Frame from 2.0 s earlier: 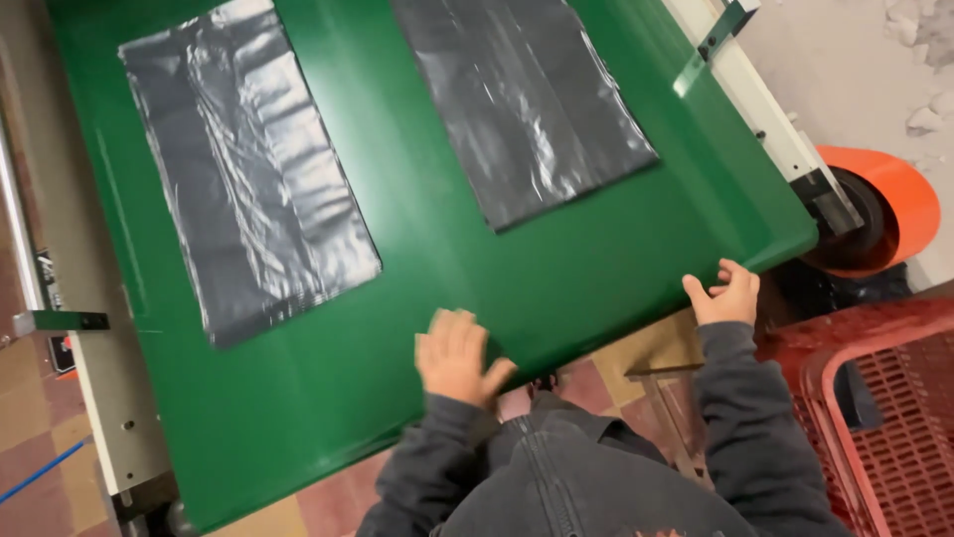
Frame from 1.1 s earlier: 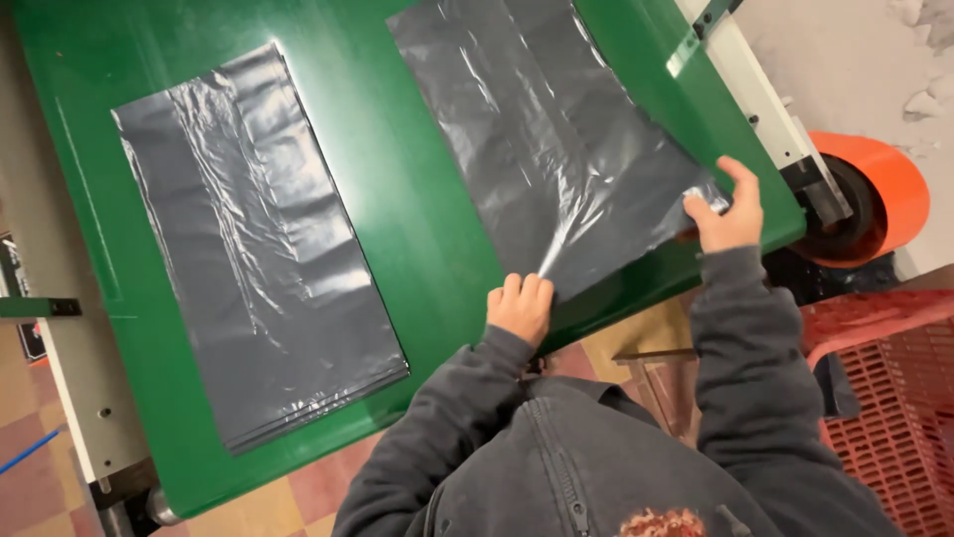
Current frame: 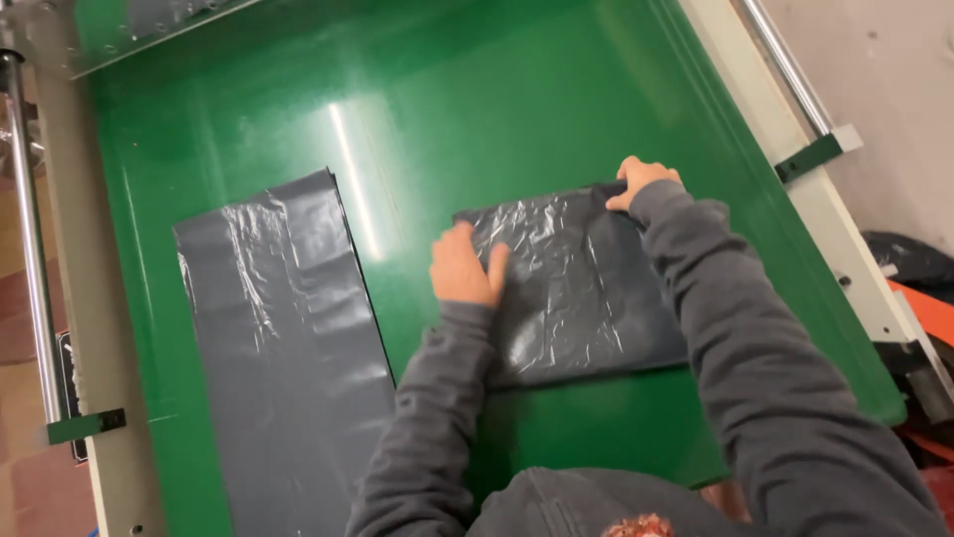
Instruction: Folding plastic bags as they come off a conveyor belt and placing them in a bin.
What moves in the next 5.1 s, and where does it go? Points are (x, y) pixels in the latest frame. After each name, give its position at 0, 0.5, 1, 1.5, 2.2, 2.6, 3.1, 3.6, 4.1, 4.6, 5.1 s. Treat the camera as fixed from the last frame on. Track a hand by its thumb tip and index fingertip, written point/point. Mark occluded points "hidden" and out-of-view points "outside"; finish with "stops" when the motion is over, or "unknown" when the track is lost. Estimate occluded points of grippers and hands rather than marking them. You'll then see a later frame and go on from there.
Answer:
dark gray plastic bag: (574, 286) (571, 328) (584, 369) (618, 353) (554, 450) stops
dark gray plastic bag: (286, 358) (286, 358) (286, 358) (286, 358) (286, 358) (304, 373) (395, 422) (415, 382) (392, 421) (384, 430) (433, 380)
left hand: (505, 248)/(473, 228) (439, 286)/(498, 284) (510, 387)/(509, 373) (561, 313)/(563, 327) outside/(357, 497) (385, 511)/(374, 496) (328, 528)/(321, 516) (293, 365)/(274, 359) (259, 433)/(325, 388) (350, 493)/(345, 494) (388, 377)/(388, 386)
right hand: (610, 204)/(623, 176) (661, 339)/(647, 331) (627, 368)/(614, 347) (634, 367)/(622, 348) (462, 481)/(444, 443) (411, 514)/(363, 492) (509, 437)/(506, 427) (415, 307)/(410, 263) (441, 407)/(424, 402) (424, 479)/(386, 451) (480, 383)/(478, 381)

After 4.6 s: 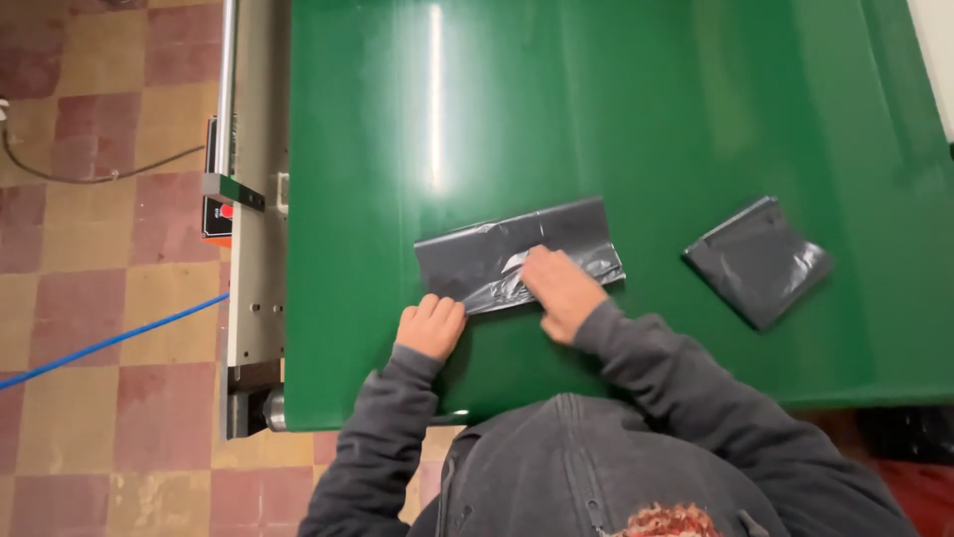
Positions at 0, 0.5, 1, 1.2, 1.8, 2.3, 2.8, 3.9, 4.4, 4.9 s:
dark gray plastic bag: (516, 258) (547, 244) (531, 236) (558, 227) (768, 205) outside outside outside stops
dark gray plastic bag: hidden hidden hidden hidden hidden hidden hidden outside outside (726, 169)
left hand: (459, 317)/(454, 317) (512, 226)/(503, 240) (501, 219)/(486, 213) (521, 210)/(510, 195) (720, 173)/(695, 168) (885, 240)/(906, 216) outside (737, 346)/(741, 319) (698, 378)/(724, 324) (707, 363)/(706, 312)
right hand: (546, 309)/(522, 270) (580, 267)/(575, 267) (552, 243)/(551, 255) (573, 245)/(590, 234) (786, 203)/(814, 192) (899, 253)/(948, 206) outside outside (837, 281)/(882, 252) (809, 286)/(842, 286)

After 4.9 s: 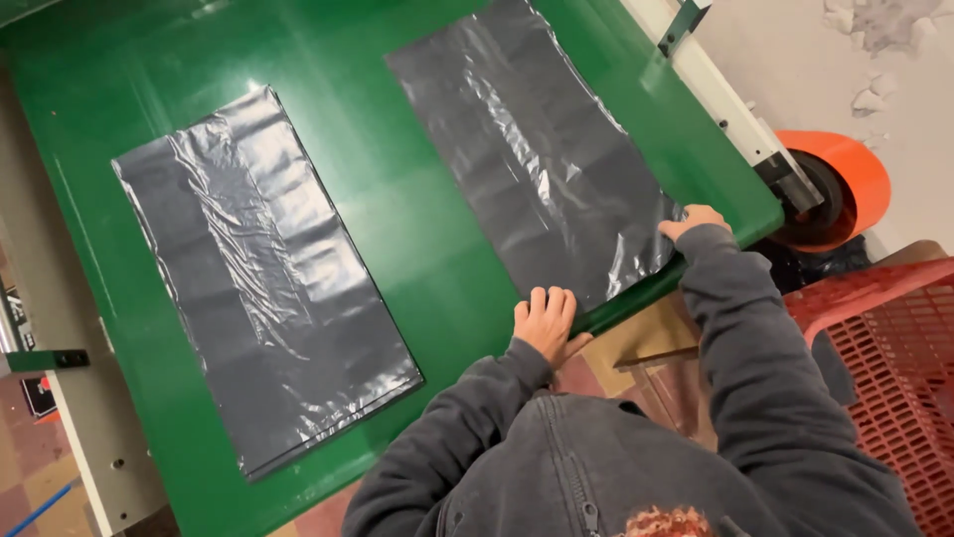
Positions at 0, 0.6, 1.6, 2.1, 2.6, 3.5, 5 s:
dark gray plastic bag: (537, 157) (533, 199) (509, 190) (526, 194) (569, 207) (592, 228) (592, 228)
dark gray plastic bag: (265, 280) (265, 280) (265, 280) (265, 280) (265, 280) (283, 305) (378, 296)
left hand: (587, 336)/(567, 290) (468, 237)/(464, 229) (394, 196)/(463, 182) (486, 281)/(476, 252) (531, 207)/(524, 215) (394, 441)/(360, 417) (270, 290)/(330, 273)
right hand: (660, 228)/(687, 217) (699, 134)/(640, 166) (578, 155)/(570, 136) (585, 225)/(572, 195) (591, 235)/(578, 225) (406, 389)/(378, 364) (359, 222)/(345, 209)

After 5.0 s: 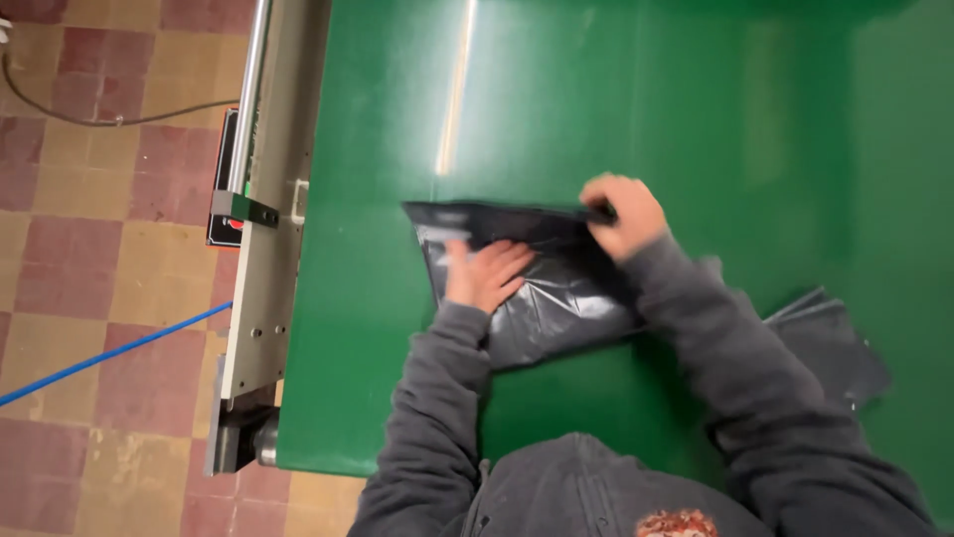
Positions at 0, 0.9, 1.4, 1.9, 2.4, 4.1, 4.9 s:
dark gray plastic bag: (534, 280) (583, 322) (599, 284) (852, 313) (940, 345) hidden hidden
left hand: (469, 238)/(517, 244) (553, 369)/(549, 361) (586, 272)/(572, 259) (822, 282)/(794, 259) (900, 340)/(915, 330) (724, 477)/(697, 473) (598, 461)/(587, 452)
right hand: (592, 220)/(589, 203) (564, 391)/(545, 376) (608, 307)/(608, 311) (865, 320)/(914, 313) (937, 369)/outside outside (792, 375)/(817, 361)

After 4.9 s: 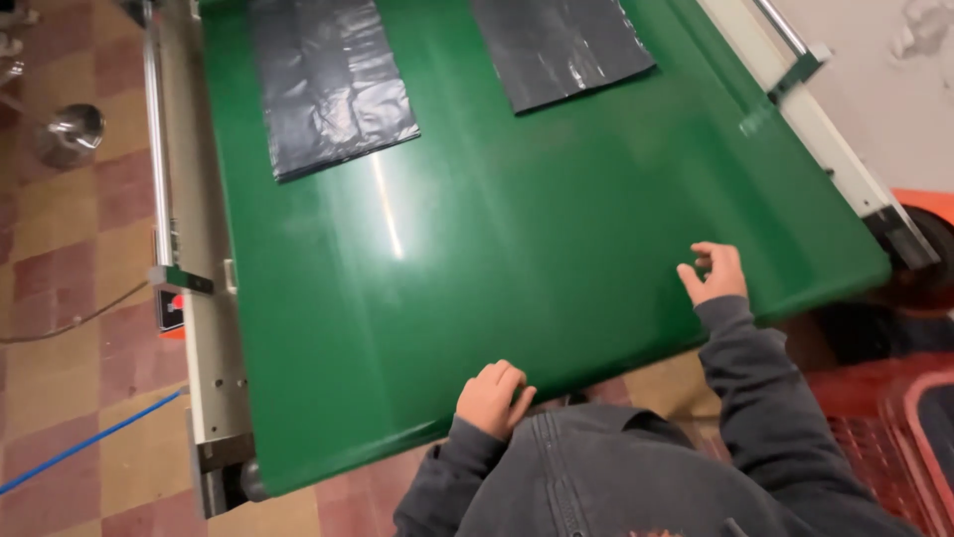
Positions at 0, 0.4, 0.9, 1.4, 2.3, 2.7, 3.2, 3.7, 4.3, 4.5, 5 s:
dark gray plastic bag: (563, 45) (563, 45) (606, 175) (625, 168) (596, 186) (584, 168) (600, 184) (630, 194) (653, 214) (651, 257) (651, 257)
left hand: (532, 388)/(519, 383) (602, 369)/(599, 334) (639, 347)/(630, 297) (615, 325)/(610, 309) (509, 130)/(499, 133) (562, 149)/(566, 154) (495, 187)/(535, 191) (569, 261)/(565, 255) (627, 193)/(600, 195) (576, 227)/(543, 219) (450, 454)/(414, 412)
right hand: (680, 268)/(693, 248) (733, 265)/(761, 243) (722, 268)/(764, 258) (753, 238)/(768, 213) (640, 108)/(658, 96) (616, 106)/(623, 89) (689, 197)/(675, 186) (611, 259)/(593, 229) (685, 234)/(666, 234) (691, 248)/(684, 246) (460, 393)/(429, 356)

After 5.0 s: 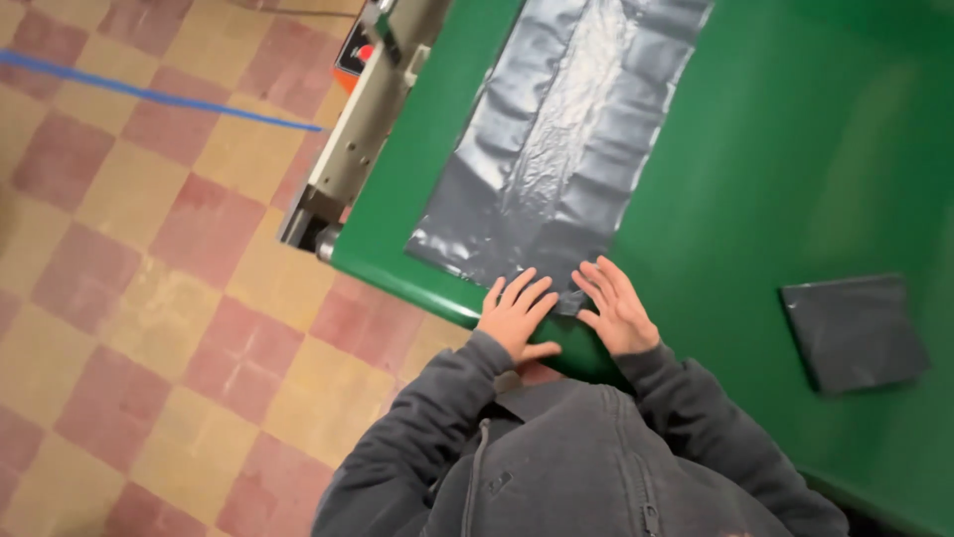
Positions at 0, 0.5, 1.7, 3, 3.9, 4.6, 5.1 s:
dark gray plastic bag: (563, 142) (565, 208) (593, 226) (598, 229) (807, 315) outside outside
left hand: (555, 349)/(553, 293) (457, 348)/(467, 333) (555, 138)/(593, 164) (621, 204)/(592, 195) (897, 314)/(874, 283) outside (831, 501)/(858, 498)
right hand: (623, 309)/(601, 260) (609, 373)/(599, 364) (690, 160)/(689, 144) (636, 255)/(631, 256) (918, 367)/outside outside outside

